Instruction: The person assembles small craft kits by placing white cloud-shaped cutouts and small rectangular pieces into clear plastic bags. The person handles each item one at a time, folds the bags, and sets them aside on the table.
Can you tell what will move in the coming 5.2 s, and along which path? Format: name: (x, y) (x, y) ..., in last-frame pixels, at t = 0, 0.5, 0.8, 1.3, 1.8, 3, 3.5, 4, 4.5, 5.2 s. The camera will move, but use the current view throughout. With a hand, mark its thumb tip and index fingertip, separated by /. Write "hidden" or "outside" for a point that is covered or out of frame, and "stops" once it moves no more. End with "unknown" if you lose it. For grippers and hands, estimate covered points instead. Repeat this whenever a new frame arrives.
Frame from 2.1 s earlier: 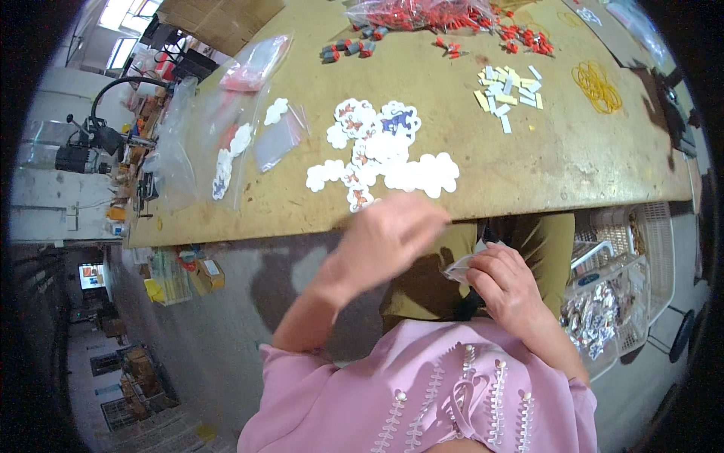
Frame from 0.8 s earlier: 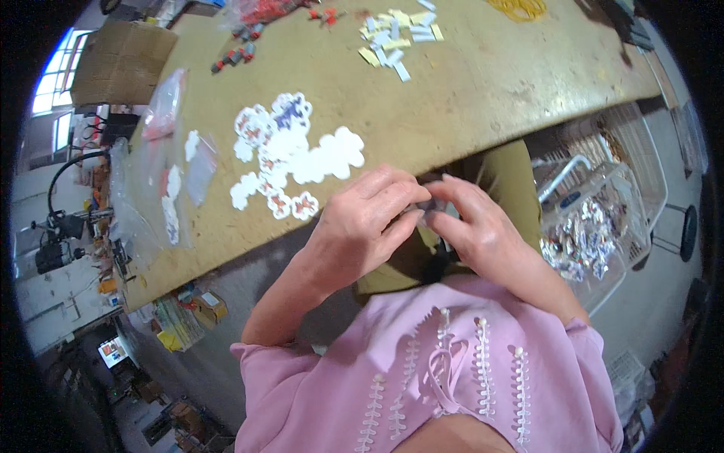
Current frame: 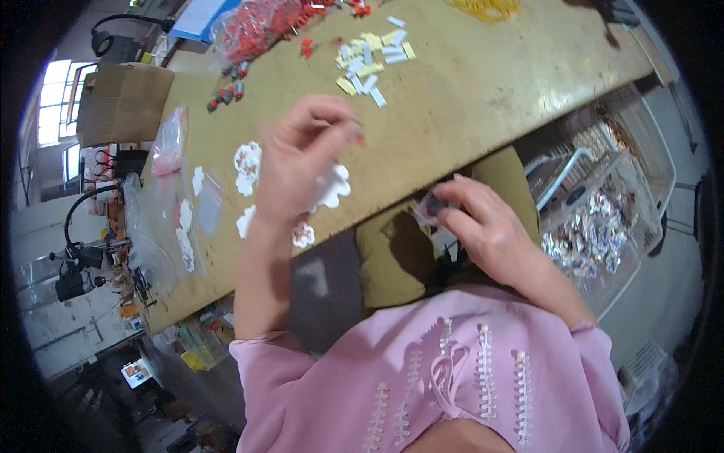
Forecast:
clear zip bag: (433, 208) (433, 213) (443, 212) (449, 209) (442, 220) (489, 256) (488, 258) (464, 254) (469, 268) (448, 238)
small white rectangular piece: (378, 97) (378, 97) (378, 97) (364, 117) (440, 214) hidden hidden hidden hidden hidden
yellow rubber band: hidden hidden hidden hidden hidden hidden hidden hidden (387, 111) (461, 183)
left hand: (349, 127)/(347, 120) (368, 104)/(360, 97) (365, 90)/(356, 84) (356, 124)/(350, 112) (420, 222)/(421, 211) (454, 1)/outside outside/(416, 5) (372, 29)/(366, 37) (379, 93)/(378, 88) (414, 169)/(413, 155)
right hand: (450, 230)/(450, 216) (448, 233)/(445, 222) (456, 232)/(457, 220) (465, 228)/(465, 217) (457, 238)/(461, 227) (508, 283)/(507, 276) (507, 283)/(508, 274) (486, 273)/(486, 265) (491, 290)/(489, 281) (470, 257)/(470, 246)

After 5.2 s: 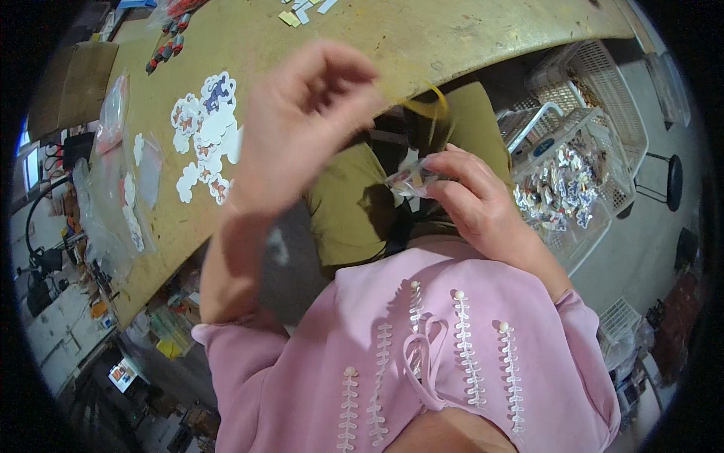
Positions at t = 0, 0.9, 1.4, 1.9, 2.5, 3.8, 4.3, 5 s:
clear zip bag: (412, 180) (392, 193) (386, 197) (380, 193) (398, 184) (595, 136) hidden hidden
clear zip bag: hidden hidden hidden hidden hidden hidden (163, 155) (328, 201)
yellow rubber band: (427, 111) (392, 189) hidden hidden (394, 188) hidden hidden hidden
left hand: (370, 96)/(369, 81) (373, 222)/(375, 186) (363, 194)/(367, 193) (379, 190)/(374, 181) (358, 171)/(375, 158) (242, 183)/(243, 179) (152, 166)/(154, 168) (311, 216)/(300, 211)
right hand: (437, 201)/(438, 188) (415, 207)/(412, 195) (413, 188)/(404, 174) (402, 179)/(398, 173) (443, 210)/(434, 207) (593, 150)/(599, 141) (531, 111)/(523, 103) (356, 209)/(363, 220)

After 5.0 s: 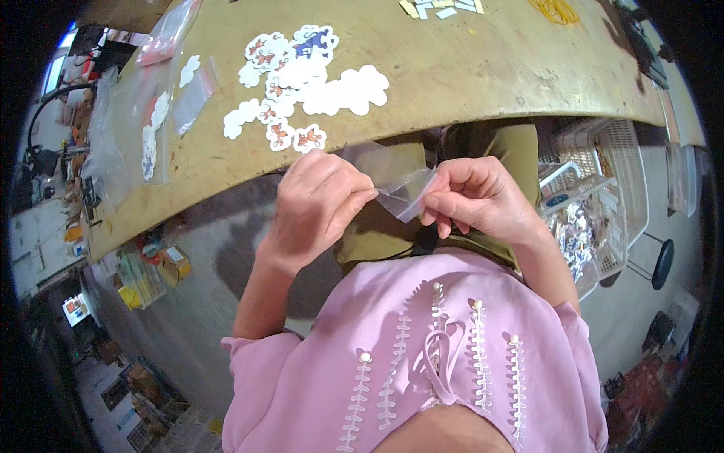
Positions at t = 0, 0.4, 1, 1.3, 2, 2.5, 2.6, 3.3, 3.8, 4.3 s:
clear zip bag: (395, 181) (427, 189) (430, 190) (424, 202) (430, 195) (416, 199) (414, 200) (375, 152) (389, 168) (384, 202)
large white cloud cutout with purple print: (325, 96) (325, 96) (325, 96) (325, 96) (325, 96) (365, 118) (368, 118) (368, 106) (394, 156) (381, 199)
large white cloud cutout: (363, 89) (363, 89) (363, 89) (363, 89) (363, 89) (400, 109) (402, 111) (396, 96) stops
left hand: (365, 192)/(365, 181) (414, 198)/(414, 191) (411, 218)/(407, 215) (392, 198)/(395, 182) (313, 155)/(288, 127) (377, 158)/(351, 115) (374, 153)/(356, 115) (348, 122)/(354, 112) (366, 166)/(365, 161) (358, 209)/(362, 200)
right hand: (423, 195)/(423, 208) (424, 187)/(431, 202) (449, 181)/(451, 177) (455, 223)/(440, 207) (459, 213)/(449, 200) (449, 218)/(438, 205) (449, 219)/(441, 208) (405, 166)/(397, 155) (428, 186)/(406, 172) (412, 217)/(395, 202)

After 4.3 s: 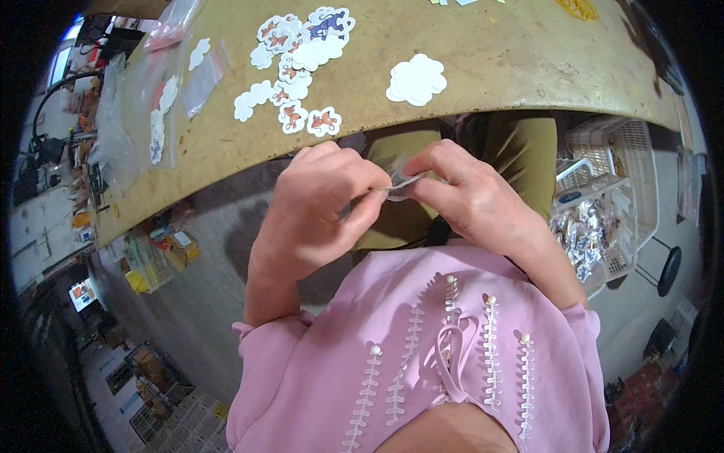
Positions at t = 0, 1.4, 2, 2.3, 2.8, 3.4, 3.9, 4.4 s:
clear zip bag: (399, 188) (426, 186) (428, 182) (421, 193) (424, 168) (457, 123) (475, 141) (483, 134)
small cloud cutout with orange print: (324, 121) (331, 126) (420, 178) hidden hidden hidden hidden hidden
gray cylinder with red cap: hidden hidden hidden hidden hidden (461, 72) (463, 143) hidden
left hand: (373, 194)/(378, 185) (333, 135)/(327, 126) (402, 185)/(405, 177) (409, 197)/(409, 186) (354, 48)/(356, 28) (452, 80)/(454, 61) outside outside
right hand: (428, 204)/(412, 189) (449, 201)/(441, 190) (433, 205)/(420, 186) (438, 203)/(428, 188) (453, 187)/(441, 171) (481, 154)/(475, 136) (491, 171)/(488, 158) (495, 158)/(492, 146)

